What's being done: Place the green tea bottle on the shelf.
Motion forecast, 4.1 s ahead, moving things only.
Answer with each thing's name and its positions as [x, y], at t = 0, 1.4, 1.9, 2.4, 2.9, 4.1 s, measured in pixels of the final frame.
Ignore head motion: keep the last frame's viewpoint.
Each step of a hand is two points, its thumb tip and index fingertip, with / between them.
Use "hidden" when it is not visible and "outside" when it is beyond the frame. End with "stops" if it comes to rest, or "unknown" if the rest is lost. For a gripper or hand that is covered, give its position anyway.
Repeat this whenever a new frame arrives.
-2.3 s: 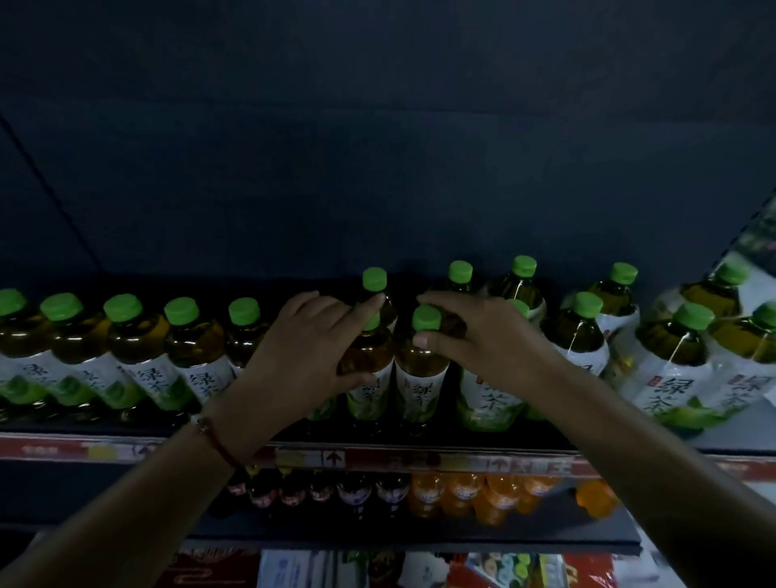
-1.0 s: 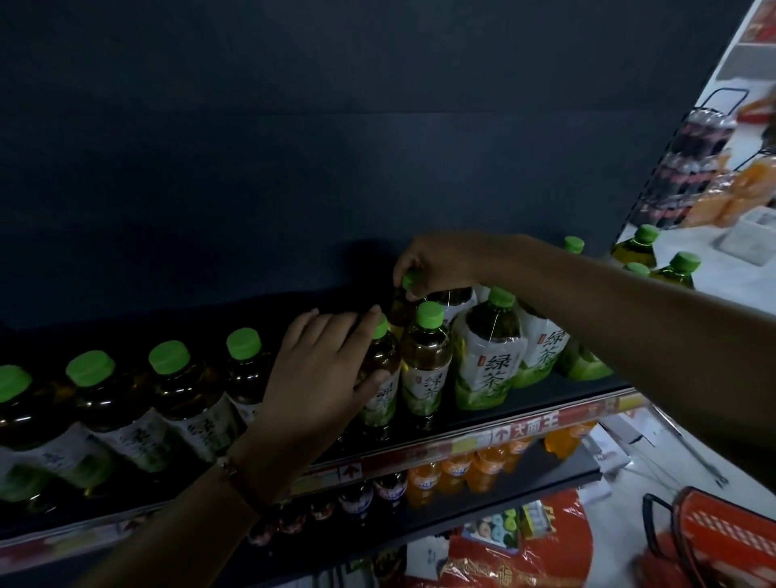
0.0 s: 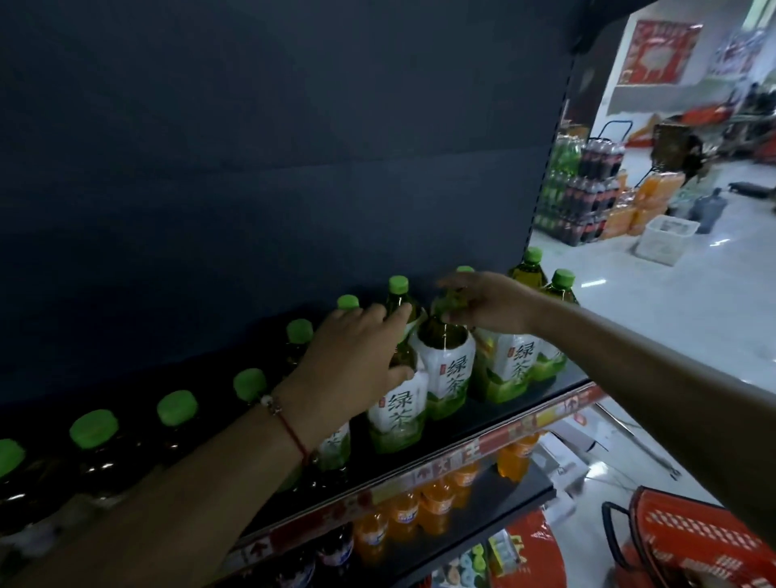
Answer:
large green tea bottle: [348, 315] [348, 315] [348, 315] [348, 315] [363, 331] [361, 330]
left hand: [419, 359]/[410, 288] [417, 370]/[376, 326] [419, 369]/[378, 323] [417, 375]/[377, 330] [412, 381]/[375, 332] [400, 404]/[378, 327]
right hand: [441, 318]/[433, 282] [392, 298]/[377, 285] [404, 300]/[391, 285] [379, 289]/[370, 278] [358, 315]/[356, 314] [455, 364]/[422, 310]

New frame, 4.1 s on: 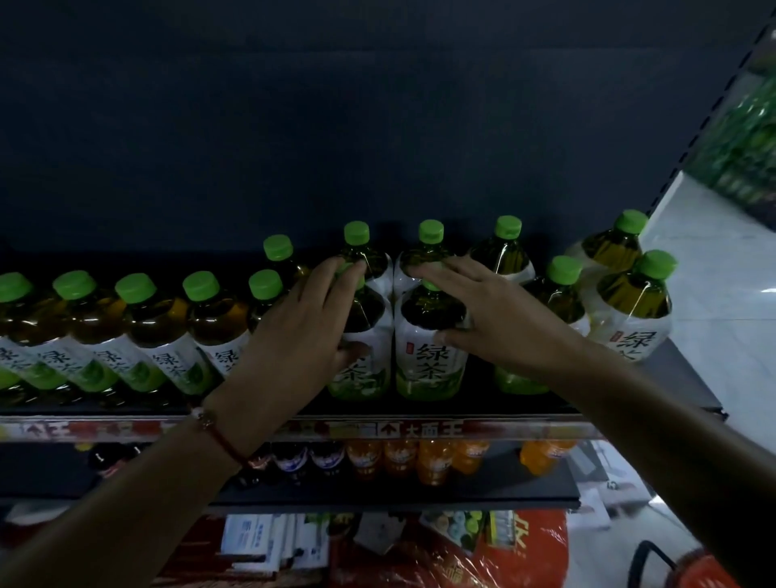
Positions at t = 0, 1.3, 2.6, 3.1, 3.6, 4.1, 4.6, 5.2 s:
large green tea bottle: [543, 325] [510, 342] [506, 336] stops
large green tea bottle: [628, 318] [628, 318] [628, 318] [628, 318] [628, 318] [620, 331] [594, 335] [568, 340]
left hand: [362, 356]/[356, 264] [441, 358]/[454, 271] [461, 348]/[456, 266] [441, 362]/[445, 284] [444, 361]/[452, 286] [566, 344]/[554, 256] [551, 342]/[534, 261] [552, 344]/[534, 264]
right hand: [435, 333]/[411, 259] [509, 304]/[522, 245] [493, 247]/[494, 242] [502, 358]/[519, 284] [500, 352]/[532, 280] [646, 298]/[651, 247] [627, 307]/[637, 255] [626, 276]/[612, 256]

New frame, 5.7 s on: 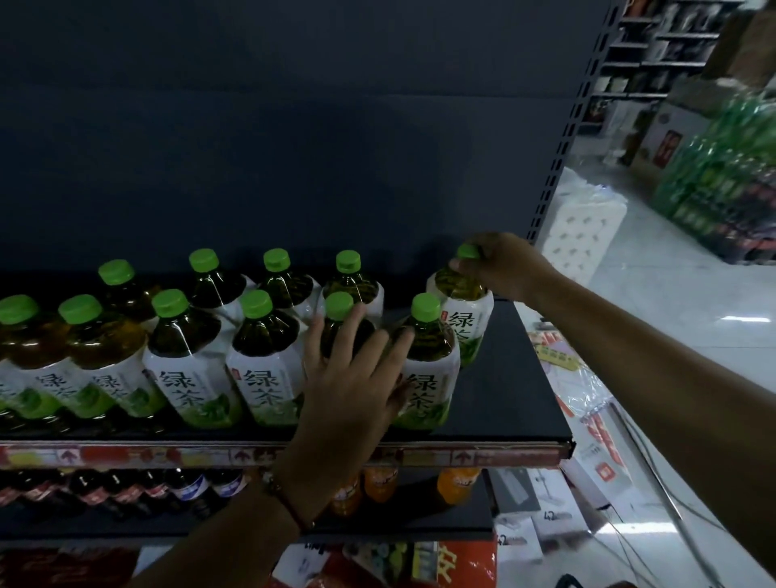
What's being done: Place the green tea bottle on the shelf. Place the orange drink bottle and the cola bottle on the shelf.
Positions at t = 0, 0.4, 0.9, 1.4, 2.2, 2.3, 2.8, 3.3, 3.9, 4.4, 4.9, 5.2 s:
large green tea bottle: [458, 309] [424, 296] [417, 292] [417, 292] hidden hidden hidden hidden hidden hidden hidden hidden
orange drink bottle: [457, 484] [457, 484] [457, 484] [457, 484] [457, 484] [457, 484] [458, 473] [459, 466] [459, 476] [463, 493] [463, 500] [444, 523]
orange drink bottle: [381, 483] [381, 483] [381, 483] [381, 483] [381, 483] [381, 483] [381, 483] [384, 470] [410, 469] [426, 483] [427, 485] [424, 494]
left hand: [409, 381]/[400, 328] [400, 382]/[398, 331] [356, 385]/[343, 326] [360, 398]/[348, 344] [371, 584]/[381, 540] [378, 561]/[384, 521] [400, 522]/[374, 494] [404, 497]/[366, 477] [419, 511]/[404, 479] [434, 526]/[419, 490] [435, 528]/[417, 488] [380, 550]/[367, 512]
right hand: [452, 262]/[458, 260] [414, 273]/[420, 269] [409, 365]/[417, 283] [426, 377]/[436, 299] [405, 587]/[411, 529] [416, 569]/[420, 519] [430, 497]/[466, 474] [435, 487]/[468, 471] [440, 504]/[467, 479] [443, 518]/[469, 490] [444, 519]/[471, 491] [410, 548]/[421, 520]

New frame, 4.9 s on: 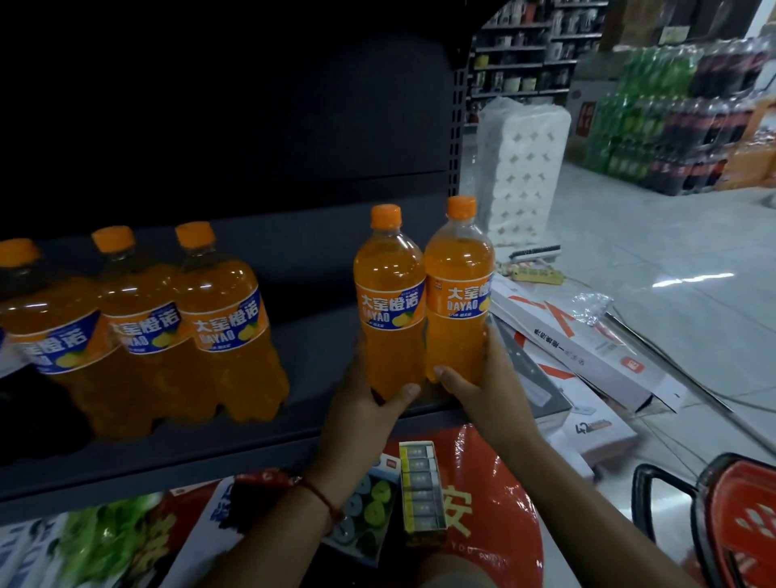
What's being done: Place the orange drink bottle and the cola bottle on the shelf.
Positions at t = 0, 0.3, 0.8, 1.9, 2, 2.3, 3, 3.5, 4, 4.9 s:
orange drink bottle: [458, 295] [427, 302] [427, 302] [427, 302] [427, 302] [427, 302] [427, 302] [427, 302] [454, 294] [473, 283]
orange drink bottle: [390, 303] [385, 306] [385, 306] [385, 306] [385, 306] [385, 306] [385, 306] [403, 305] [412, 293] [412, 293]
orange drink bottle: [228, 325] [228, 325] [230, 320] [323, 321] [323, 321] [285, 329] [309, 321] [324, 317] stops
orange drink bottle: [148, 327] [148, 327] [155, 326] [229, 328] [241, 328] [247, 330] [255, 323] stops
left hand: [419, 381]/[378, 329] [309, 411]/[277, 354] [193, 401]/[135, 359] [261, 407]/[220, 364] [271, 412]/[229, 367] [272, 415]/[240, 374] [277, 412]/[248, 359] [279, 401]/[241, 345] stops
right hand: [434, 364]/[469, 314] [373, 406]/[388, 351] [214, 402]/[265, 348] [301, 400]/[362, 349] [300, 400]/[361, 347] [288, 308]/[332, 221] [283, 282]/[265, 192] [382, 279]/[346, 204] [448, 279]/[458, 188] [342, 440]/[318, 383]

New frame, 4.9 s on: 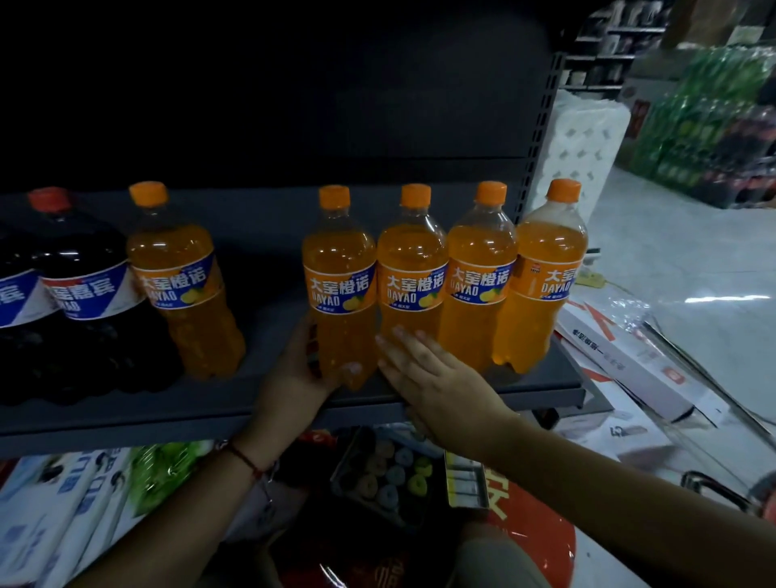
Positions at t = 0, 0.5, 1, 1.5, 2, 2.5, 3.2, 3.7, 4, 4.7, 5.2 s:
orange drink bottle: [341, 289] [346, 289] [291, 295] stops
orange drink bottle: [182, 285] [182, 285] [184, 285] [224, 297] [271, 295] [267, 297] stops
red-capped Dayao cola bottle: [93, 295] [93, 295] [93, 295] [119, 295] [162, 291] [193, 297] stops
red-capped Dayao cola bottle: [21, 301] [21, 301] [21, 301] [21, 301] [21, 301] [21, 301] [21, 301] [17, 298] [31, 299] [108, 304] [115, 302]
yellow-capped Coca-Cola bottle: hidden outside outside outside outside outside outside outside outside [41, 308] [69, 311]
left hand: [363, 365]/[328, 306] [370, 363]/[333, 308] [147, 348]/[61, 303] [152, 365]/[90, 338] [189, 369]/[148, 324] [215, 385]/[181, 331] [145, 393]/[109, 332] [1, 386]/outside [22, 378]/outside [56, 380]/[47, 348] [75, 386]/[76, 357]
right hand: [412, 411]/[393, 354] [376, 390]/[364, 340] [96, 228]/[148, 174] [171, 220]/[185, 219] [226, 216]/[244, 212] [227, 216]/[240, 168] [156, 235]/[175, 160] outside outside [13, 261]/[59, 198] [46, 283]/[62, 185]

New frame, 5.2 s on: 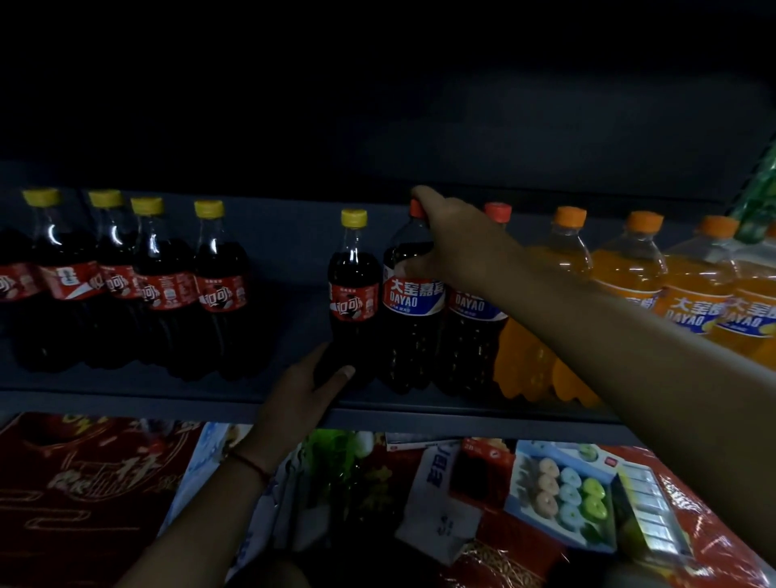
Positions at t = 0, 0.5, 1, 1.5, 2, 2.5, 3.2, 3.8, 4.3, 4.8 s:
yellow-capped Coca-Cola bottle: [222, 292] [222, 292] [222, 292] [222, 292] [222, 292] [222, 292] [247, 289] [287, 298] [319, 296] [325, 295]
yellow-capped Coca-Cola bottle: [167, 290] [167, 290] [167, 290] [167, 290] [167, 290] [167, 290] [166, 287] [187, 286] [194, 285] [203, 286]
left hand: [349, 369]/[346, 342] [355, 370]/[335, 337] [336, 394]/[300, 319] unknown
right hand: [397, 273]/[410, 194] [400, 271]/[420, 184] [465, 290]/[417, 219] unknown

